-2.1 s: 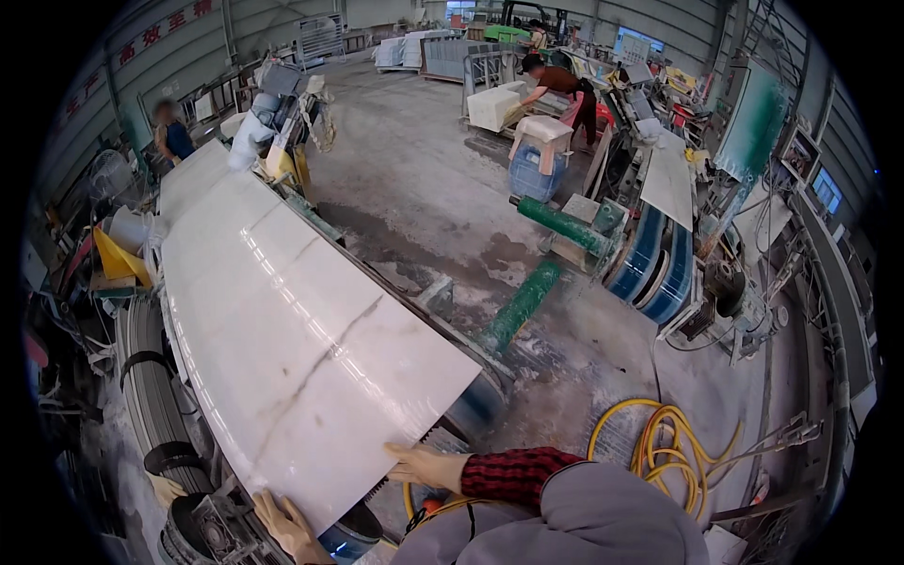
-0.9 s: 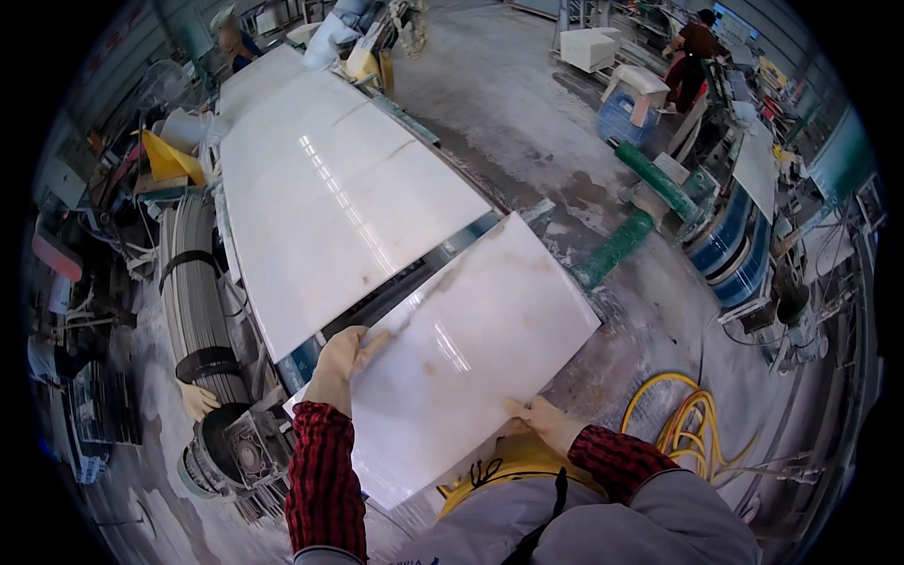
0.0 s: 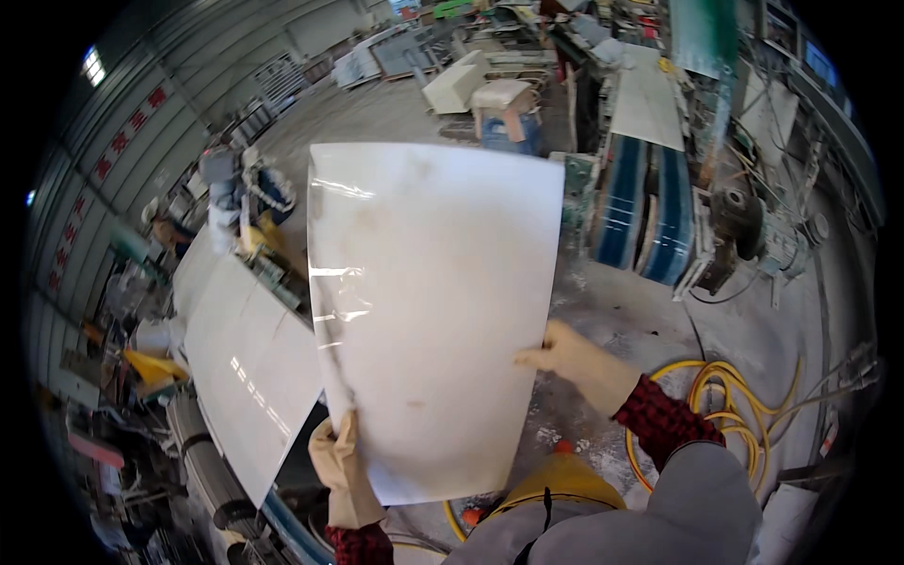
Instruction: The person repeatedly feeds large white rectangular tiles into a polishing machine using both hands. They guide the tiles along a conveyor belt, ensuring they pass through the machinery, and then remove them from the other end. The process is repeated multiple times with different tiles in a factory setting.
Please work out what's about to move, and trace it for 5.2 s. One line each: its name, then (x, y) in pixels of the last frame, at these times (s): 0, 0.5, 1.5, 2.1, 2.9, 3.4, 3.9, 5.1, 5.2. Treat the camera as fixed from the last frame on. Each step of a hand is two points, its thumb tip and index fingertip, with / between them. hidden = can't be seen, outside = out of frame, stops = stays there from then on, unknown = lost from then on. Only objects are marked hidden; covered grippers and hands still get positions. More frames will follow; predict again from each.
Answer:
white marble tile: (427, 318) (620, 263) (642, 175) (644, 166) (645, 160) (646, 164) (645, 156) (642, 132) (640, 140)
left hand: (348, 410)/(355, 416) (524, 302)/(524, 320) (589, 220)/(592, 235) (585, 225)/(589, 240) (585, 225)/(587, 240) (584, 229)/(584, 243) (583, 219)/(569, 226) (517, 260)/(517, 249) (522, 271)/(514, 259)
right hand: (511, 360)/(503, 351) (661, 266)/(654, 265) (677, 287)/(671, 305) (676, 271)/(673, 294) (680, 257)/(675, 276) (680, 260)/(676, 280) (695, 274)/(694, 283) (593, 232)/(593, 210) (603, 237)/(602, 218)

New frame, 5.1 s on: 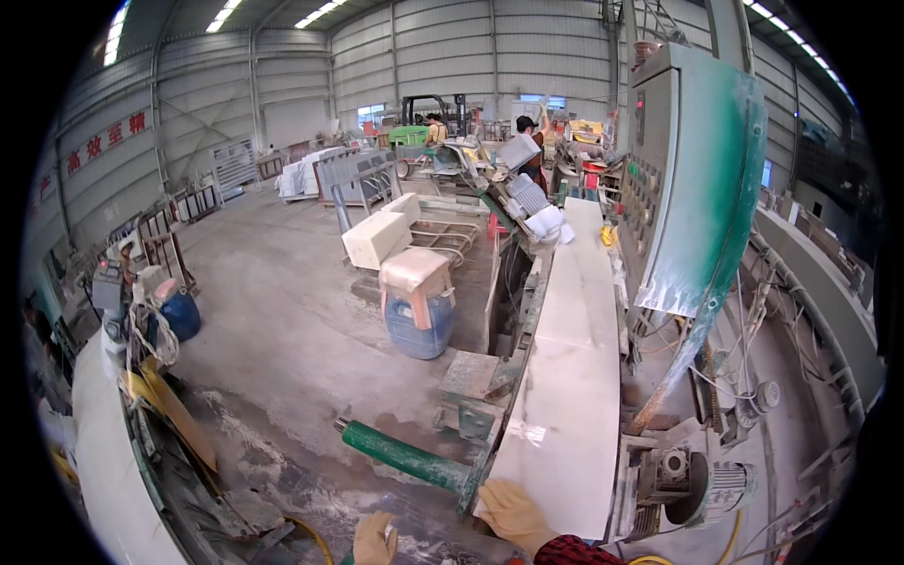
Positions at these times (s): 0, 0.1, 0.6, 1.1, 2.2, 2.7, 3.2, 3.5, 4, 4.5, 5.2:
white marble tile: (562, 428) (557, 433) (553, 455) stops
left hand: (388, 525)/(389, 511) (394, 534)/(386, 519) outside outside unknown
right hand: (479, 514)/(483, 489) (493, 517)/(494, 494) (598, 517)/(593, 504) outside outside outside outside outside outside outside outside

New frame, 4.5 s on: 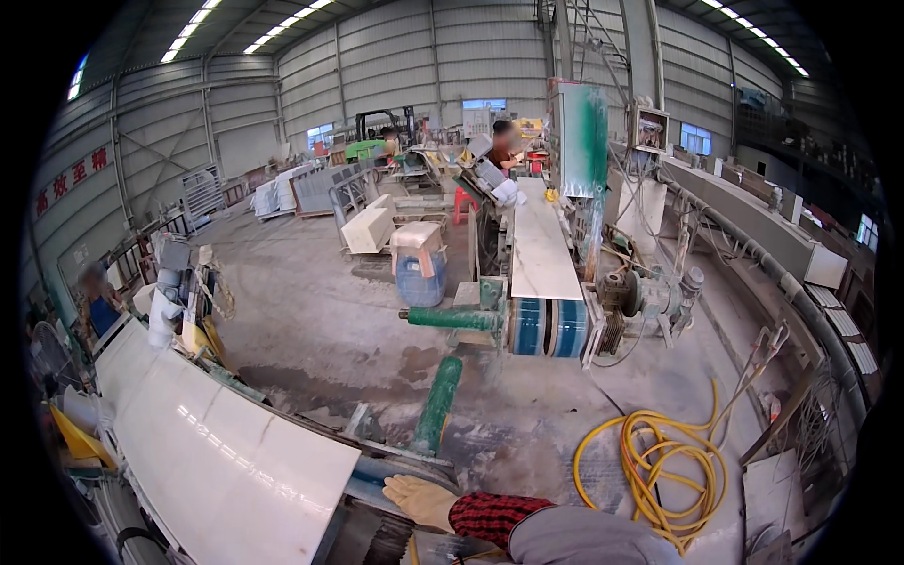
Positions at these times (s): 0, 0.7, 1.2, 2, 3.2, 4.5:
right hand: (406, 505)/(387, 489) (380, 496)/(367, 479) (364, 492)/(347, 478) (364, 491)/(351, 480) (369, 494)/(354, 481) (375, 496)/(359, 483)

